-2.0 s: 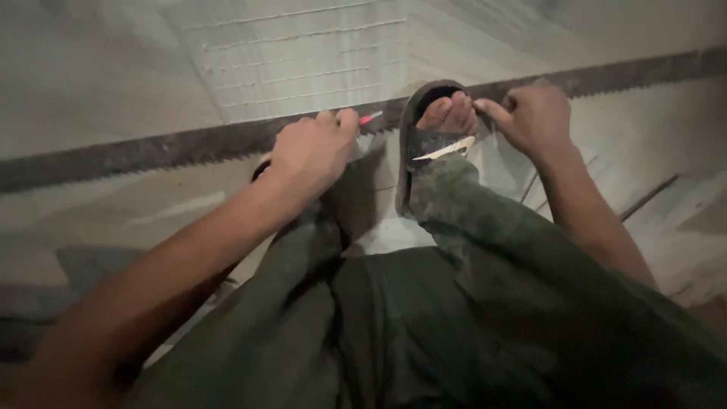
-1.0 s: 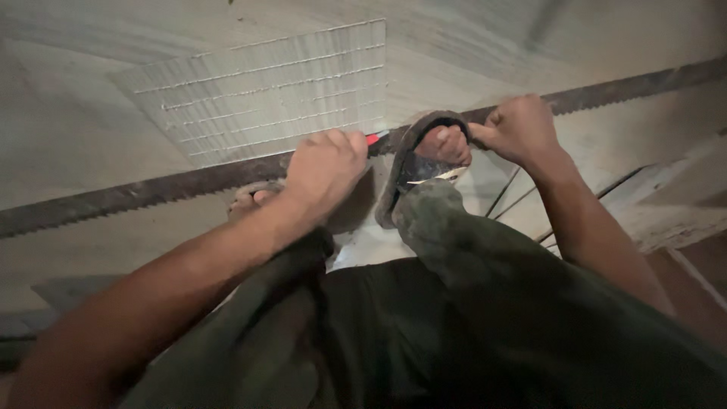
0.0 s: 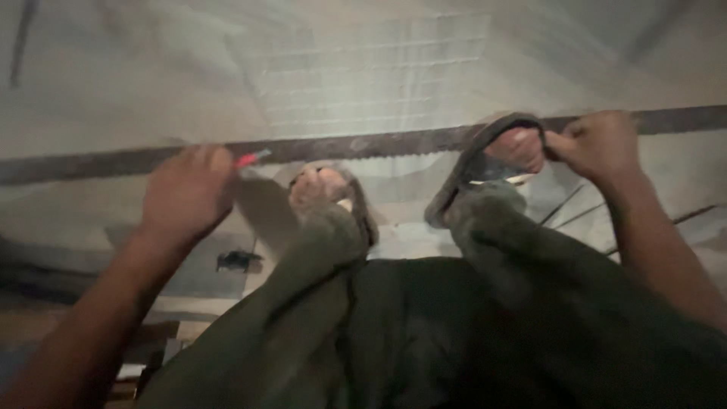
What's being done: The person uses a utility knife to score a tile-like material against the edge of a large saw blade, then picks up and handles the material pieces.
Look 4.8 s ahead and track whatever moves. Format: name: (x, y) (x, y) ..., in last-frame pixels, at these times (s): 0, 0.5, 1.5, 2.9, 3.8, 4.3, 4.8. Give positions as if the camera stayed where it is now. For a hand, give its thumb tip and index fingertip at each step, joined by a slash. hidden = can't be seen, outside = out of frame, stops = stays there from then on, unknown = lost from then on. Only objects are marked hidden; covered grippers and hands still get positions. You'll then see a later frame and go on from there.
red utility knife: (243, 161) (210, 164) (218, 175) (221, 180) (223, 182) (224, 183) (229, 190)
long rusty saw blade: (375, 145) (362, 158) (370, 169) (377, 170) (376, 171) (378, 174) (386, 173)
left hand: (226, 174)/(221, 166) (225, 187)/(191, 154) (234, 199)/(204, 171) (238, 198)/(202, 175) (233, 198)/(205, 172) (233, 196)/(205, 175) (237, 197)/(215, 184)
right hand: (539, 137)/(562, 145) (563, 168)/(586, 143) (553, 179)/(579, 143) (551, 181)/(575, 149) (546, 180)/(573, 151) (547, 179)/(576, 150) (550, 167)/(571, 142)

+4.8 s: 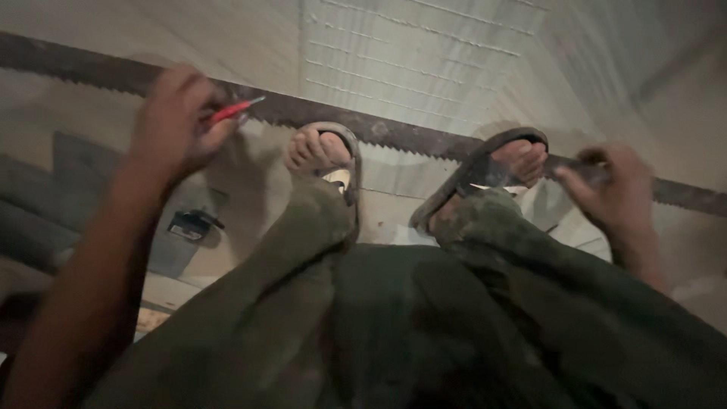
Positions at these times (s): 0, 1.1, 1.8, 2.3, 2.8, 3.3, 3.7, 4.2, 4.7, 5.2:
red utility knife: (228, 111) (328, 107) (337, 113) (440, 131) (440, 93) (435, 138) (450, 137) (446, 142) (443, 144) (364, 129)
left hand: (236, 121)/(213, 100) (307, 161)/(288, 112) (311, 163)/(290, 112) (308, 159)/(285, 109) (440, 98)/(434, 101) (430, 151)/(417, 137) (425, 142)/(422, 134) (421, 146)/(417, 140) (418, 152)/(411, 147) (340, 136)/(328, 133)
right hand: (554, 171)/(582, 154) (350, 121)/(359, 112) (365, 131)/(367, 119) (467, 148)/(470, 143) (457, 169)/(453, 122) (541, 166)/(548, 178) (538, 160)/(558, 181) (541, 160)/(554, 176) (543, 162)/(553, 177) (543, 164)/(558, 172)

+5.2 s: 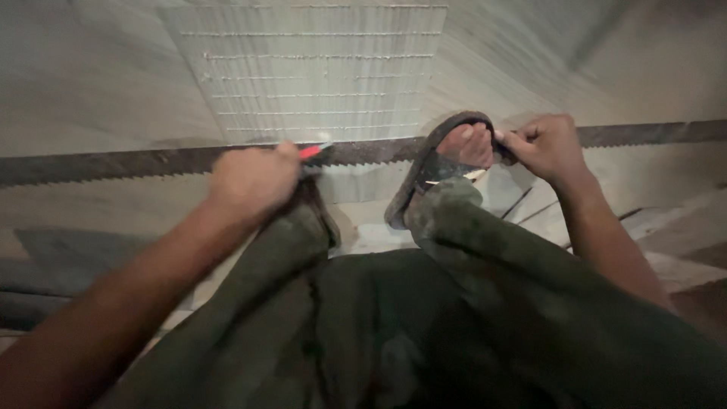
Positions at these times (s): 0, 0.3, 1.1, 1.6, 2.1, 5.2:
red utility knife: (307, 152) (195, 154) (167, 188) (161, 161) (147, 168) (138, 175)
long rusty saw blade: (346, 153) (346, 153) (338, 167) (331, 155) (325, 158) (325, 167)
left hand: (283, 167)/(272, 165) (188, 169)/(180, 157) (175, 193)/(140, 162) (148, 169)/(127, 155) (179, 190)/(129, 164) (163, 191)/(128, 169)
right hand: (499, 137)/(517, 141) (499, 133)/(512, 141) (478, 167)/(527, 124) (478, 157)/(523, 114) (483, 159)/(523, 134) (469, 164)/(503, 143)

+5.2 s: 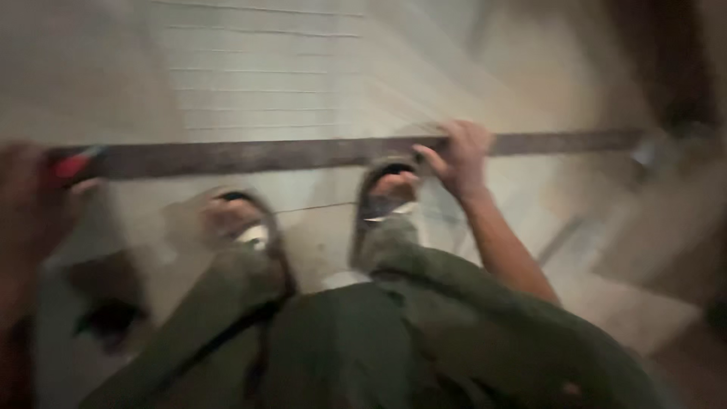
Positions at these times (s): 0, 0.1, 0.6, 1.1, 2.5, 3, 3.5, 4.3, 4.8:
red utility knife: (70, 166) (82, 170) (81, 168) (94, 173) (98, 169) (100, 168) (101, 169) (102, 164) (284, 156)
left hand: (97, 192)/(60, 153) (90, 196)/(50, 158) (106, 193)/(54, 164) (118, 196)/(68, 161) (129, 186)/(71, 162) (128, 187)/(72, 163) (127, 188)/(70, 162) (118, 197)/(72, 163) (295, 165)/(295, 159)
right hand: (415, 150)/(439, 123) (414, 162)/(437, 125) (416, 166)/(424, 135) (415, 164)/(420, 134) (416, 165)/(420, 137) (418, 164)/(420, 137) (419, 163)/(422, 140) (422, 165)/(421, 139) (318, 202)/(292, 142)

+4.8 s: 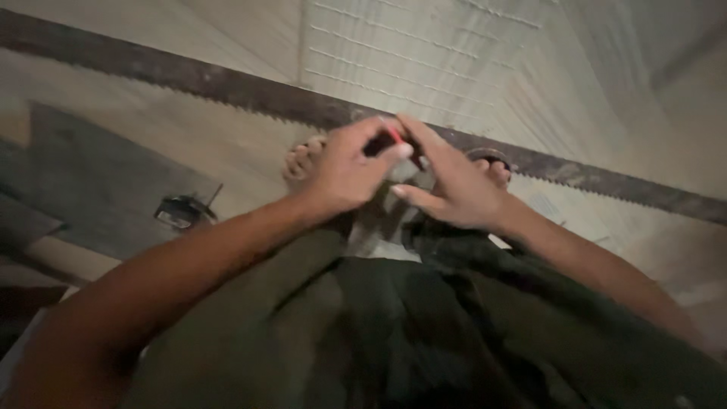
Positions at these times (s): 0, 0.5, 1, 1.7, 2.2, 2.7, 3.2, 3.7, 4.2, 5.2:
red utility knife: (394, 135) (337, 103) (327, 102) (437, 135) (425, 133) (422, 144) (428, 147) (390, 128) (433, 138) (456, 131)
left hand: (403, 149)/(402, 140) (339, 176)/(310, 112) (341, 181)/(314, 116) (338, 178)/(310, 116) (393, 167)/(385, 127) (401, 173)/(385, 156) (406, 160)/(404, 146) (367, 152)/(350, 133) (413, 149)/(408, 137) (429, 139)/(430, 127)
right hand: (408, 192)/(410, 126) (359, 115)/(364, 108) (353, 116)/(360, 111) (461, 149)/(460, 138) (436, 178)/(427, 131) (469, 183)/(471, 173) (505, 141)/(517, 169) (506, 142)/(521, 173) stops

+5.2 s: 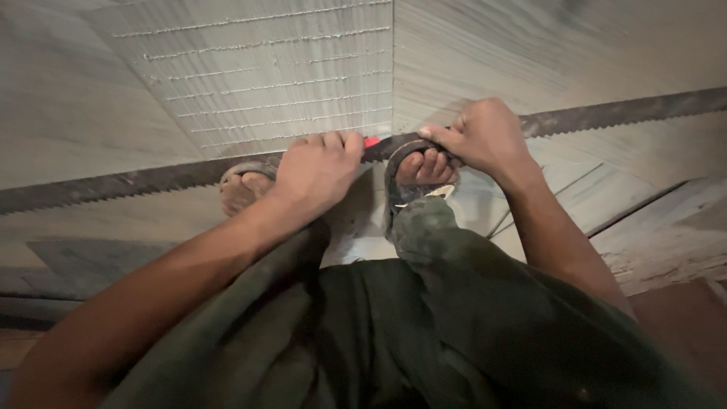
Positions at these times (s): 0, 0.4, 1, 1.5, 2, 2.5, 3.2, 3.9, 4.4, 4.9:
red utility knife: (368, 142) (373, 145) (365, 147) (301, 156) (129, 178) (148, 191) (162, 194) (163, 198) (156, 143) (152, 98)
long rusty saw blade: (324, 158) (324, 158) (324, 158) (324, 158) (324, 158) (296, 161) (303, 159) (303, 164) (308, 146) (311, 149)
left hand: (344, 159)/(341, 148) (345, 158)/(341, 155) (349, 163)/(339, 162) (275, 173)/(270, 169) (139, 186)/(119, 180) (177, 208)/(134, 190) (179, 206)/(139, 184) (181, 208)/(138, 187) (183, 154)/(139, 130) (189, 103)/(167, 110)
right hand: (425, 132)/(459, 152) (424, 131)/(459, 152) (425, 131)/(459, 153) (425, 131)/(462, 150) (468, 141)/(482, 119) (467, 154)/(490, 126) (468, 159)/(480, 131) stops

